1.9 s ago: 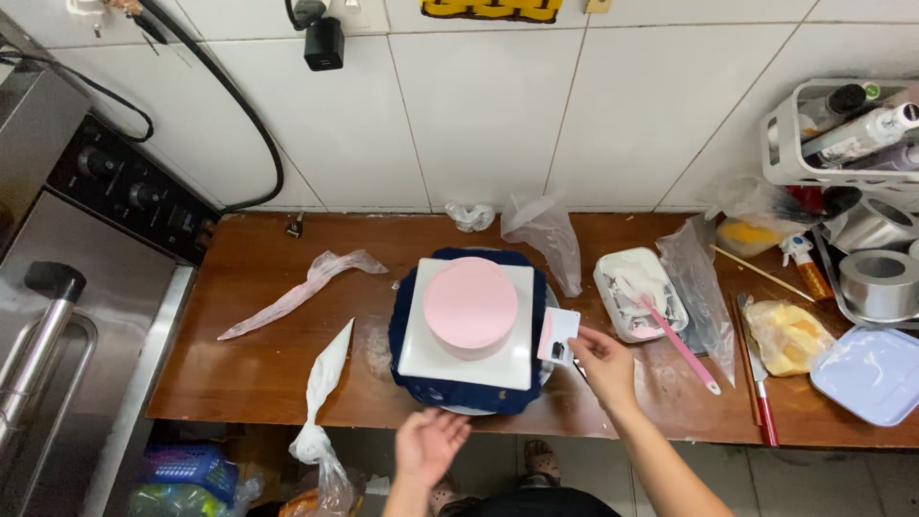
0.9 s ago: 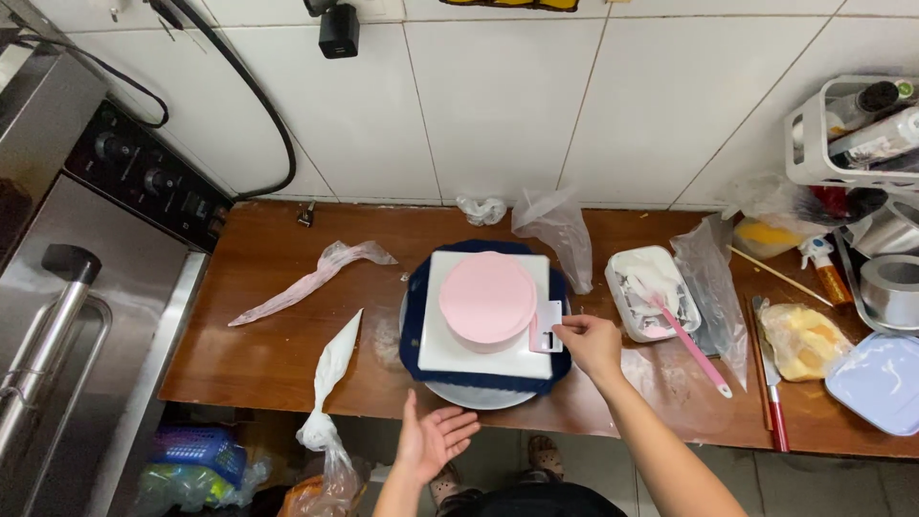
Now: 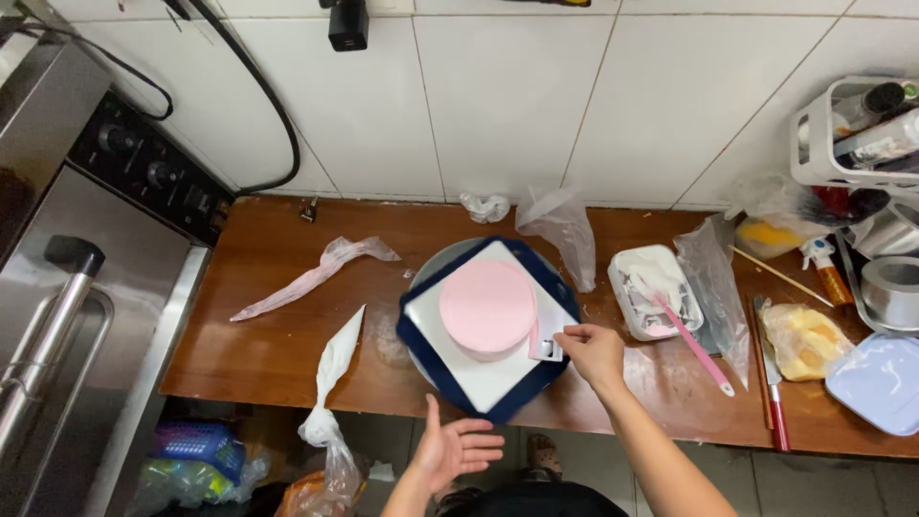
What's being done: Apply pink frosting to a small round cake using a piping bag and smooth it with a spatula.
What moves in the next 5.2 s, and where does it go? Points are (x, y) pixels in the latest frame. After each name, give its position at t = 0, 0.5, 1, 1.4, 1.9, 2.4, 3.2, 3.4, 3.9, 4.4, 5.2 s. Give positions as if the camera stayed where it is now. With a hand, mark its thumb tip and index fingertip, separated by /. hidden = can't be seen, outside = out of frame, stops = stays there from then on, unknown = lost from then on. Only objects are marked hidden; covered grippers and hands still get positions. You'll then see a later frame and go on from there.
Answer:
plastic scraper card: (546, 337) (549, 335) (554, 363) (567, 301) (545, 306) (550, 319) (536, 326) (536, 335) (530, 335) (539, 361) (554, 308)
left hand: (425, 396)/(494, 426) (379, 395)/(422, 387) (410, 399)/(463, 390) (374, 376)/(413, 371) (393, 381)/(433, 391) (402, 391)/(445, 388) (399, 385)/(440, 382) (401, 400)/(455, 409) (397, 386)/(442, 380) (409, 391)/(470, 389) (372, 361)/(418, 353)
right hand: (559, 339)/(565, 337) (562, 339)/(569, 338) (571, 374)/(572, 365) (574, 321)/(582, 315) (550, 318)/(557, 312) (554, 337)/(557, 328) (536, 349)/(540, 339) (538, 357)/(542, 347) (530, 355)/(536, 345) (549, 382)/(555, 374) (567, 312)/(570, 305)

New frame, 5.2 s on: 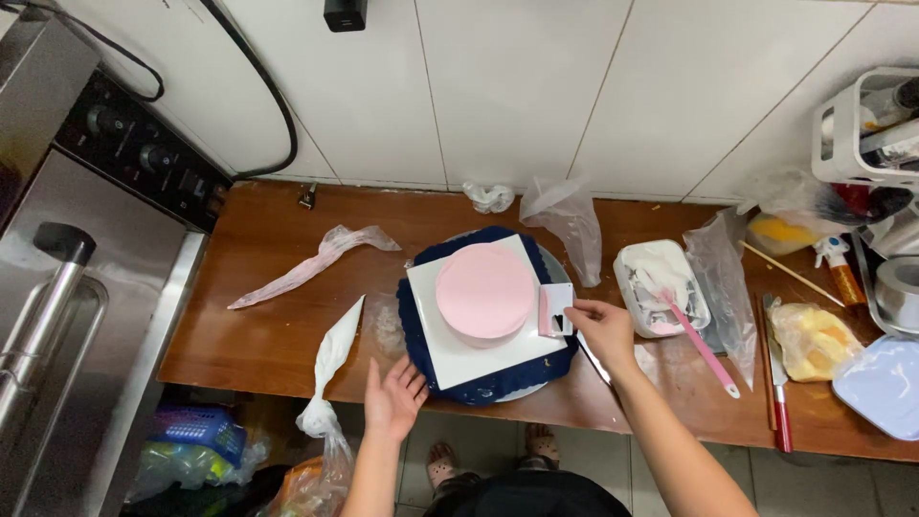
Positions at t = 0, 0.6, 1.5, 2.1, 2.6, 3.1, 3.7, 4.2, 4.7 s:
plastic scraper card: (556, 309) (550, 324) (548, 330) (562, 356) (559, 349) (642, 359) (777, 387) (711, 345) (665, 343)
pink silicone spatula: (694, 337) (694, 337) (694, 337) (694, 337) (694, 337) (694, 337) (685, 324) (620, 259) (605, 250)
left hand: (370, 359)/(416, 351) (375, 381)/(408, 373) (385, 390)/(424, 383) (422, 390)/(480, 392) (386, 376)/(422, 385) (404, 396)/(440, 392) (704, 394)/(721, 360) (613, 257)/(612, 259) (601, 258)/(585, 251)
right hand: (570, 313)/(573, 306) (563, 328)/(568, 325) (561, 330)/(568, 329) (576, 373)/(581, 369) (571, 366)/(576, 362) (663, 386)/(657, 378) (782, 407)/(778, 403) (721, 361)/(715, 356) (672, 350)/(682, 360)

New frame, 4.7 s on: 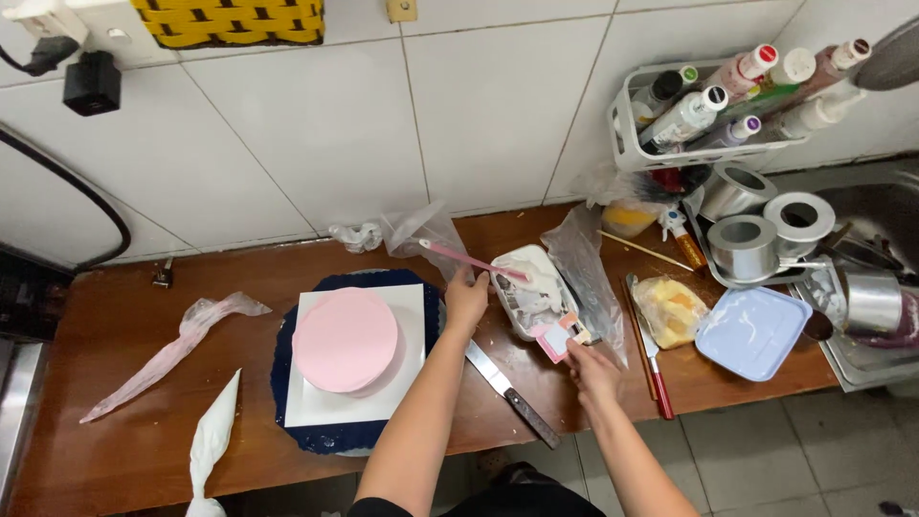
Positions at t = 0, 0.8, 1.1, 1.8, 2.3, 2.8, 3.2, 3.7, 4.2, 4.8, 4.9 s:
pink cake on turntable with white board and blue cloth: (353, 355) (361, 352) (354, 360) (362, 358) (368, 355) (372, 354) (367, 354) (373, 359) stops
plastic scraper card: (563, 337) (583, 372) (571, 330) (562, 343) (562, 341) (551, 369) (497, 385) (459, 409) (421, 403) (411, 397) (411, 395)
left hand: (482, 272)/(470, 267) (419, 443)/(430, 437) (404, 456)/(411, 451) (367, 463)/(367, 460) (324, 467)/(333, 441) (322, 471)/(332, 451) (353, 465)/(369, 445) (303, 466)/(326, 437) (284, 464)/(344, 445) (240, 471)/(305, 432) (241, 472)/(284, 437)
right hand: (569, 343)/(581, 350) (574, 371)/(572, 371) (577, 341)/(575, 341) (568, 363)/(569, 360) (570, 356)/(575, 354) (566, 373)/(570, 384) (513, 409)/(510, 400) (477, 417)/(472, 408) (439, 408)/(434, 399) (430, 400)/(423, 392) (430, 399)/(423, 390)

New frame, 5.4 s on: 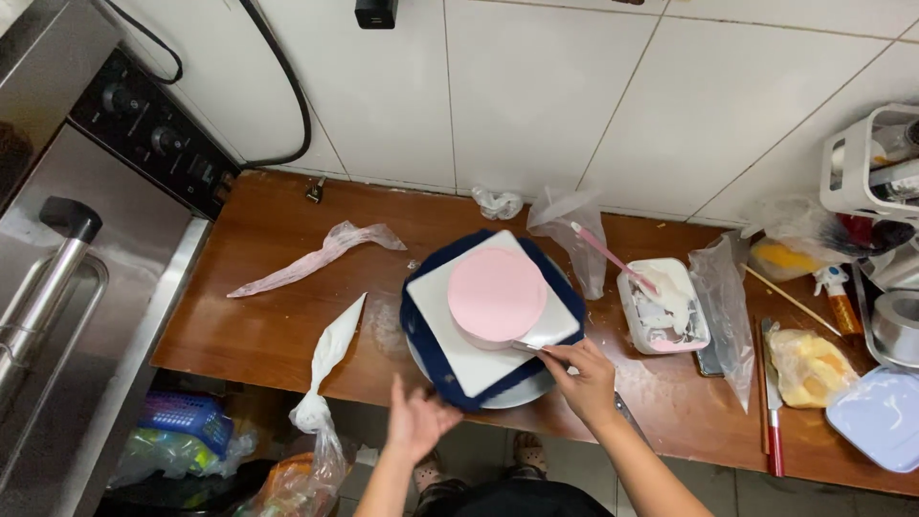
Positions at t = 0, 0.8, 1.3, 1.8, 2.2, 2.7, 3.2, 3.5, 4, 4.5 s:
plastic scraper card: (531, 346) (532, 350) (539, 342) (537, 352) (532, 342) (537, 344) (541, 347) (565, 320) (542, 321) (544, 332)
left hand: (391, 377)/(437, 381) (366, 367)/(432, 363) (355, 376)/(393, 351) (365, 368)/(433, 362) (349, 369)/(410, 352) (359, 363)/(398, 342) (360, 357)/(413, 347) (353, 349)/(404, 345) (410, 399)/(478, 414) (392, 386)/(438, 393)
right hand: (543, 357)/(544, 349) (547, 357)/(551, 347) (553, 349)/(557, 337) (551, 357)/(557, 347) (547, 350)/(551, 337) (550, 350)/(556, 342) (554, 353)/(560, 344) (574, 336)/(581, 326) (548, 339)/(552, 332) (547, 354)/(549, 344)

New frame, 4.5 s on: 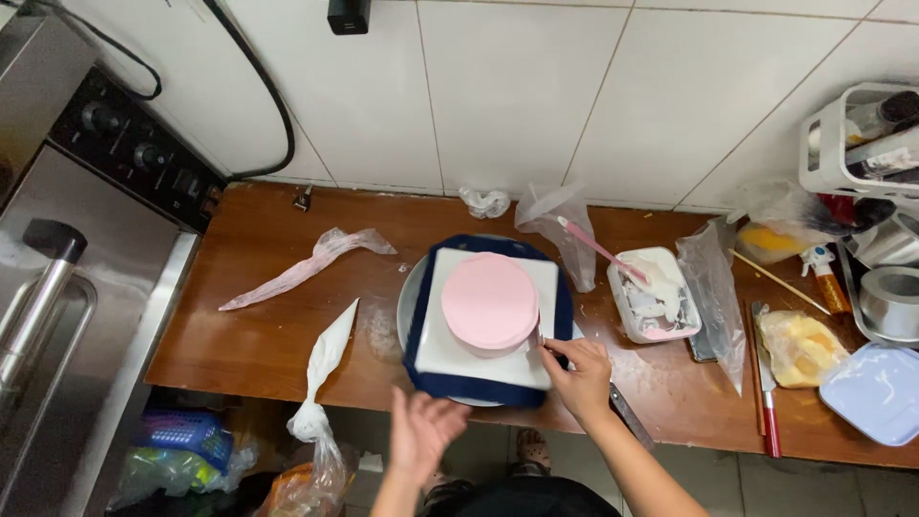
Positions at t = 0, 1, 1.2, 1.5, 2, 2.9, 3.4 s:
plastic scraper card: (538, 330) (534, 341) (539, 343) (541, 340) (528, 341) (528, 342) (540, 370)
left hand: (389, 390)/(435, 396) (401, 401)/(456, 415) (370, 392)/(415, 388) (358, 387)/(394, 371) (413, 399)/(475, 415) (370, 392)/(418, 386) (417, 395)/(483, 395)
right hand: (542, 352)/(543, 342) (536, 366)/(539, 356) (541, 367)/(543, 360) (542, 365)/(546, 356) (532, 365)/(535, 357) (532, 364)/(536, 359) (554, 386)/(557, 376)

